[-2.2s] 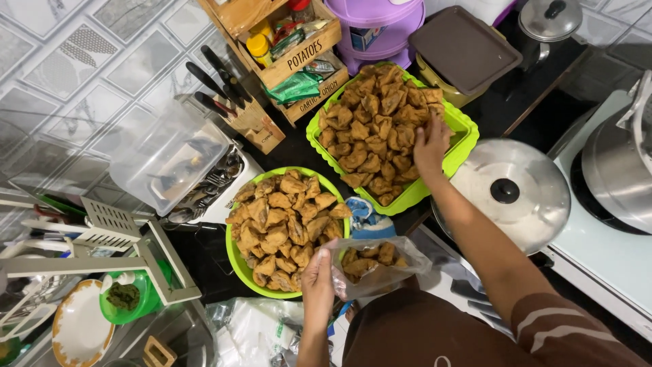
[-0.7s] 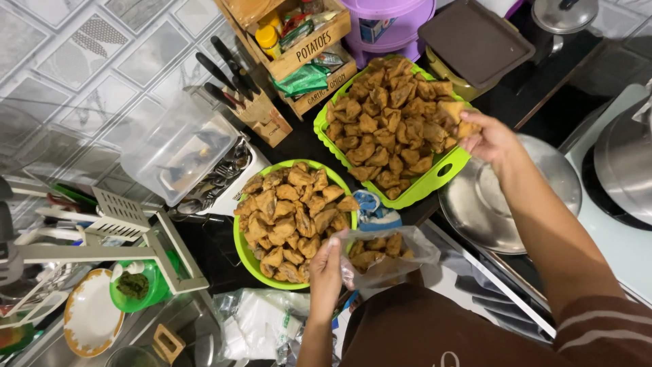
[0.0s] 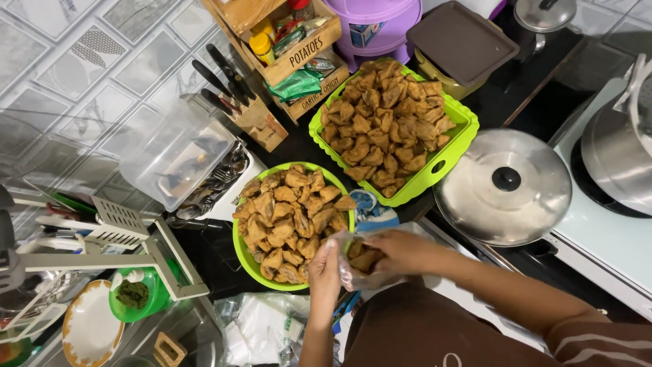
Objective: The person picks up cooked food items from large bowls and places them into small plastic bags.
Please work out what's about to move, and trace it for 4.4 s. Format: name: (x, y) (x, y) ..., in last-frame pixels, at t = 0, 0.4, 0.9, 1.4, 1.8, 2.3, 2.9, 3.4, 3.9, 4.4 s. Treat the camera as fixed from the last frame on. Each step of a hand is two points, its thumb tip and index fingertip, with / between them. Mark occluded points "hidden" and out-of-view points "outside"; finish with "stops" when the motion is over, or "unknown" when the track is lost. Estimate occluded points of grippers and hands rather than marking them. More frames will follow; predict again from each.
handful of fried tofu pieces: hidden hidden (427, 130) (445, 126) (451, 128) (429, 113) (435, 131) (365, 255) hidden hidden
left hand: (333, 242)/(342, 228) (330, 244)/(342, 231) (330, 243)/(342, 229) (330, 240)/(340, 227) (329, 239)/(342, 226) (328, 240)/(338, 227) (333, 237)/(343, 225) (340, 241)/(355, 233) (330, 243)/(343, 231) (330, 242)/(340, 228)
right hand: (375, 267)/(362, 244) (430, 166)/(412, 153) (423, 143)/(424, 118) (456, 127)/(442, 112) (443, 112)/(446, 114) (431, 117)/(429, 106) (432, 124)/(432, 126) (374, 266)/(353, 257) (410, 192)/(393, 179) (437, 126)/(423, 111)

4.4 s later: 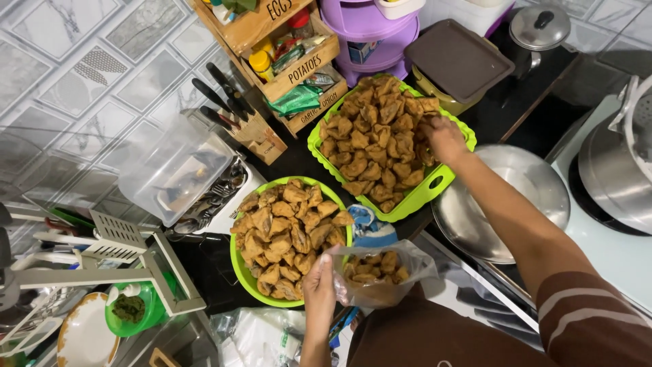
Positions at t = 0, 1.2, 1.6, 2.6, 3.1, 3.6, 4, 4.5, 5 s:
handful of fried tofu pieces: (426, 133) (434, 139) (366, 267) hidden hidden hidden hidden hidden hidden
handful of fried tofu pieces: hidden hidden hidden hidden (424, 148) (430, 132) (422, 156) (364, 267) hidden
right hand: (435, 140)/(421, 126) (436, 147)/(426, 129) (378, 279)/(360, 263) (430, 169)/(428, 144) (428, 167)/(420, 135) (435, 145)/(427, 119) (433, 152)/(416, 145) (371, 286)/(355, 263) (401, 221)/(384, 209)

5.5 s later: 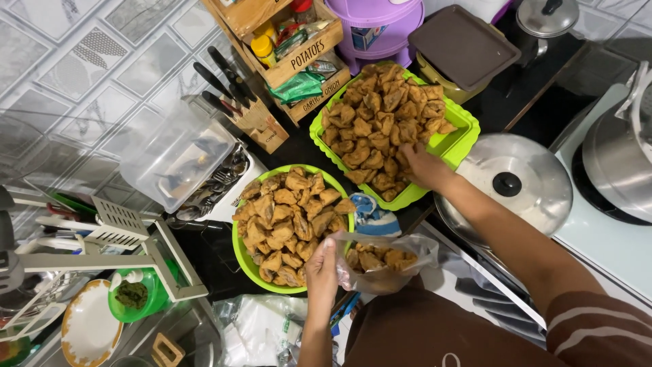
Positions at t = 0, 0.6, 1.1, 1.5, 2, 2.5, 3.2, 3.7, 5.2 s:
clear plastic bag: (383, 263) (383, 264) (384, 262) (376, 267) (369, 268) (350, 288) (295, 335) (302, 324) (302, 320)
handful of fried tofu pieces: (406, 156) (409, 158) (391, 189) (360, 260) hidden hidden hidden hidden hidden
left hand: (329, 243)/(339, 229) (331, 242)/(341, 230) (332, 240)/(343, 229) (334, 243)/(345, 231) (329, 253)/(336, 242) (301, 307)/(300, 319) (258, 338)/(271, 342) (254, 329)/(262, 314) (258, 324)/(266, 311)
right hand: (406, 178)/(402, 151) (412, 164)/(403, 147) (402, 197)/(381, 180) (371, 272)/(351, 255) (386, 271)/(385, 246) (401, 316)/(393, 316) (337, 333)/(320, 336) (361, 186)/(344, 161) (359, 171)/(346, 165)

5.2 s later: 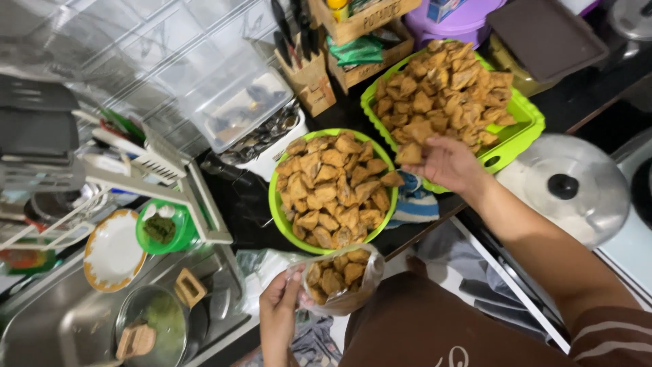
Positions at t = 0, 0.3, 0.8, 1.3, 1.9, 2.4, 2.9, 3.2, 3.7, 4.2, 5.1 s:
clear plastic bag: (340, 279) (335, 291) (329, 293) (334, 285) (334, 284) (334, 285) (334, 284) (333, 285) (336, 283) (334, 291) (330, 294)
handful of fried tofu pieces: (415, 144) (333, 272) (329, 278) hidden hidden hidden hidden hidden hidden hidden hidden
handful of fried tofu pieces: hidden hidden hidden (431, 142) (452, 152) (436, 162) (440, 161) (446, 161) (395, 199) (353, 281) (337, 287)
right hand: (426, 141)/(412, 133) (339, 275)/(319, 264) (334, 283)/(317, 269) (433, 148)/(421, 135) (450, 140)/(453, 137) (425, 170)/(432, 154) (442, 161)/(442, 153) (455, 166)/(444, 147) (408, 197)/(386, 191) (359, 288)/(347, 284) (346, 288)/(332, 296)

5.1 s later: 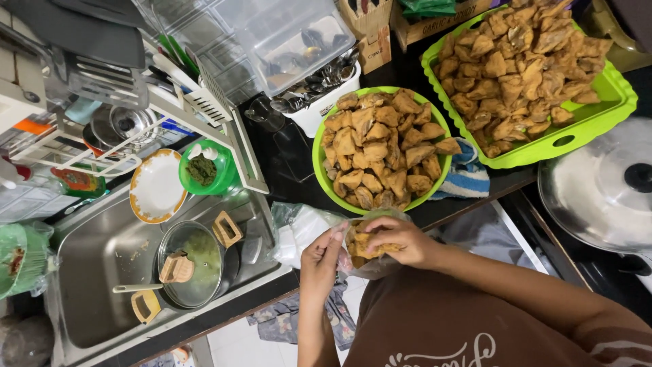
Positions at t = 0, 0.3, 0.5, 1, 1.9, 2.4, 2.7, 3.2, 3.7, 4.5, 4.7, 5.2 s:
clear plastic bag: (372, 248) (368, 247) (373, 246) (376, 244) (377, 243) (371, 249) (363, 251) (357, 253) (350, 254) (358, 258) stops
fried tofu piece: hidden hidden hidden hidden (433, 179) (392, 228) hidden hidden hidden hidden hidden hidden
left hand: (340, 235)/(345, 221) (334, 234)/(340, 222) (337, 235)/(343, 222) (334, 235)/(341, 223) (335, 235)/(340, 221) (337, 242)/(336, 224) (314, 245)/(310, 251) (315, 247)/(315, 255) (315, 242)/(317, 244) (358, 234)/(356, 228) (365, 235)/(353, 232) (353, 239)/(351, 234)
right hand: (383, 247)/(370, 252) (378, 252)/(362, 232) (392, 262)/(372, 227) (453, 147)/(445, 140) (436, 186)/(431, 184) (427, 246)/(394, 237) (412, 247)/(411, 248) (408, 256)/(384, 238) (381, 246)/(389, 252) (346, 237)/(335, 233) (363, 237)/(358, 224) (358, 216)/(355, 224)

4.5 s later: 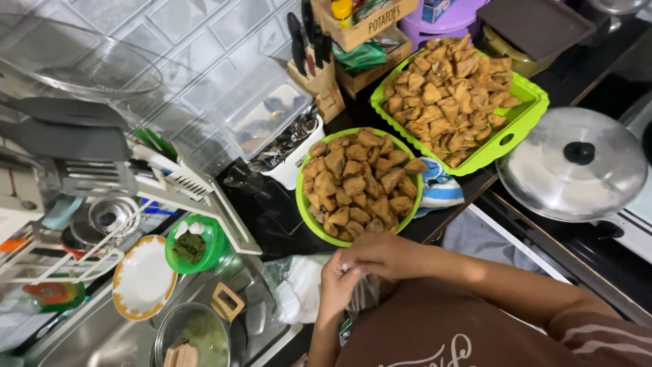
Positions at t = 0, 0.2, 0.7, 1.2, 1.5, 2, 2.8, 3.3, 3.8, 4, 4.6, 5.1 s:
left hand: (362, 266)/(358, 260) (368, 264)/(357, 265) (359, 270)/(355, 267) (353, 268)/(354, 264) (355, 267)/(357, 262) (352, 264)/(354, 262) (353, 273)/(357, 272) (366, 260)/(360, 257) (360, 265)/(358, 265) (358, 263)/(359, 261) (353, 257)/(355, 255) (351, 259)/(350, 265)
right hand: (353, 269)/(341, 268) (368, 266)/(359, 255) (357, 248)/(356, 257) (359, 257)/(359, 265) (361, 280)/(371, 270) (369, 253)/(364, 259) (391, 250)/(392, 257) (362, 270)/(354, 259) (362, 252)/(359, 257) (360, 254)/(358, 247) (361, 276)/(361, 267) (362, 261)/(361, 264)

